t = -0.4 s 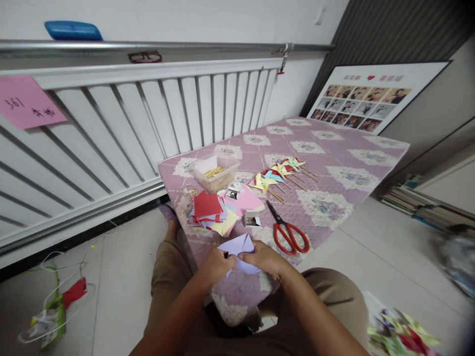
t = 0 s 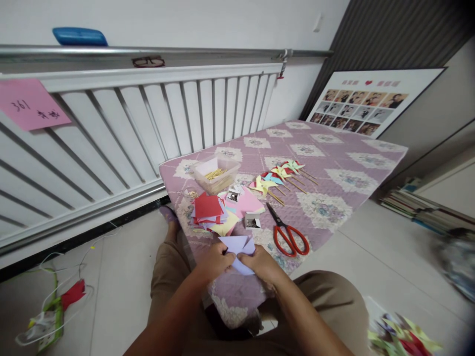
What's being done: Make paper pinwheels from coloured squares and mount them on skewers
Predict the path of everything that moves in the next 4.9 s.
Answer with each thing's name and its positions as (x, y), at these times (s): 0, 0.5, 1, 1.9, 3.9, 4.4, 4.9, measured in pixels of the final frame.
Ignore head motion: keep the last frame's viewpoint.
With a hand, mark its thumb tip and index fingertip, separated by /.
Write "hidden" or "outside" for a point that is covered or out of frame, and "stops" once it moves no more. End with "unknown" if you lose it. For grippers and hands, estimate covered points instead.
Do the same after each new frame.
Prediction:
purple paper pinwheel: (240, 250) (237, 246) (234, 246) (225, 241) (227, 246) (232, 255) (235, 255)
left hand: (234, 256)/(236, 256) (233, 255)/(234, 251) (232, 249)/(229, 245) (222, 241)/(221, 236) (225, 247)/(224, 250) unknown
right hand: (238, 256)/(235, 254) (235, 247)/(233, 244) (232, 249)/(229, 245) (236, 262)/(227, 253) (258, 245)/(257, 243) (256, 265)/(243, 265) (248, 260)/(247, 265)

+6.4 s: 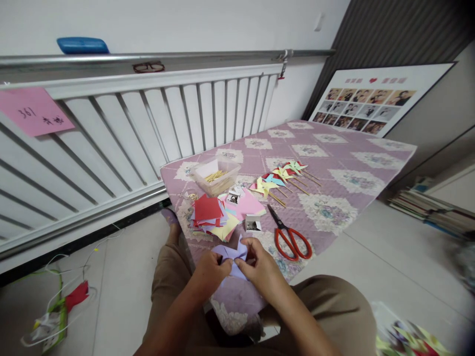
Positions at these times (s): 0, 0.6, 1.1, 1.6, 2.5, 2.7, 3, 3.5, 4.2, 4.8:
purple paper pinwheel: (233, 257) (234, 260) (234, 258) (231, 250) stops
left hand: (230, 261)/(225, 270) (232, 261)/(234, 263) (234, 262)/(237, 260) (227, 249)/(228, 252) stops
right hand: (238, 260)/(240, 245) (236, 261)/(239, 229) (237, 260)/(240, 230) (263, 229)/(260, 232) (248, 226)/(251, 227) (248, 228)/(250, 225) (247, 227)/(249, 224) (254, 224)/(253, 228) (258, 226)/(259, 229) (246, 241)/(249, 248)

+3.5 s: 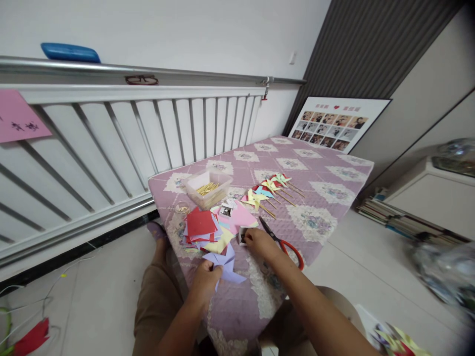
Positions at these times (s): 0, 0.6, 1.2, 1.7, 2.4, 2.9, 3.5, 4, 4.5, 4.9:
right hand: (247, 238)/(246, 242) (253, 239)/(254, 243) (243, 258)/(245, 265) (231, 262)/(234, 269) (229, 269)/(224, 274) (227, 267)/(225, 272) (228, 268)/(228, 276) (228, 268)/(228, 274) (227, 269)/(230, 253) (225, 272)/(223, 271)

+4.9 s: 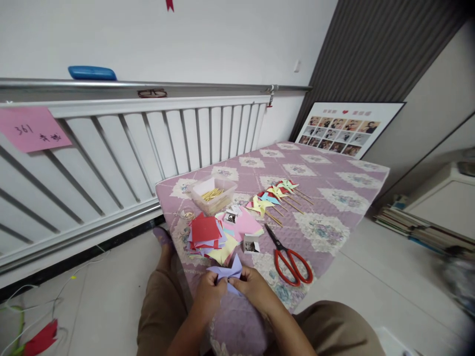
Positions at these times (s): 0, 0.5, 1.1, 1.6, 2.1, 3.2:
right hand: (227, 280)/(226, 280) (231, 281)/(231, 284) (231, 280)/(231, 283) (232, 281)/(232, 284) (231, 278)/(232, 282) (231, 272)/(229, 270)

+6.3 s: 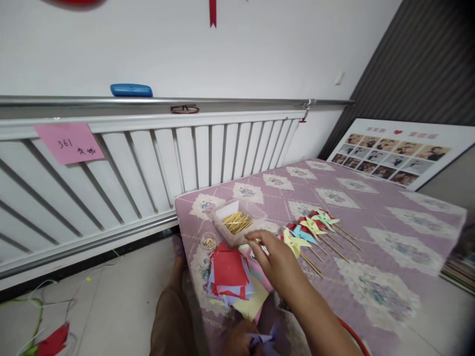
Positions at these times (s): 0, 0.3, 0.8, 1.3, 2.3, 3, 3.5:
purple paper pinwheel: (265, 341) (267, 347) (257, 323) outside outside outside outside
wooden skewer: (255, 241) outside outside outside outside outside outside
left hand: (259, 345)/(262, 345) (258, 344)/(264, 347) (260, 330)/(254, 320) outside outside outside outside
right hand: (251, 242)/(247, 242) (294, 311)/(286, 314) outside outside outside outside outside

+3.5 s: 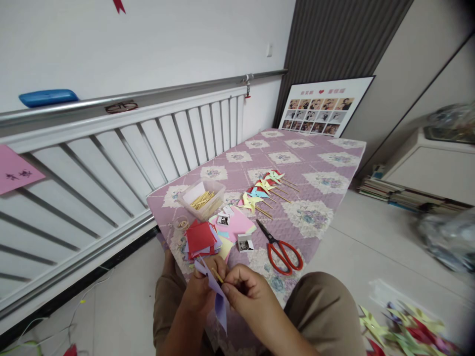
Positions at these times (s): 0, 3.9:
purple paper pinwheel: (215, 287) (270, 199)
wooden skewer: (226, 287) (283, 212)
right hand: (218, 283)/(230, 291) (292, 219)/(288, 220)

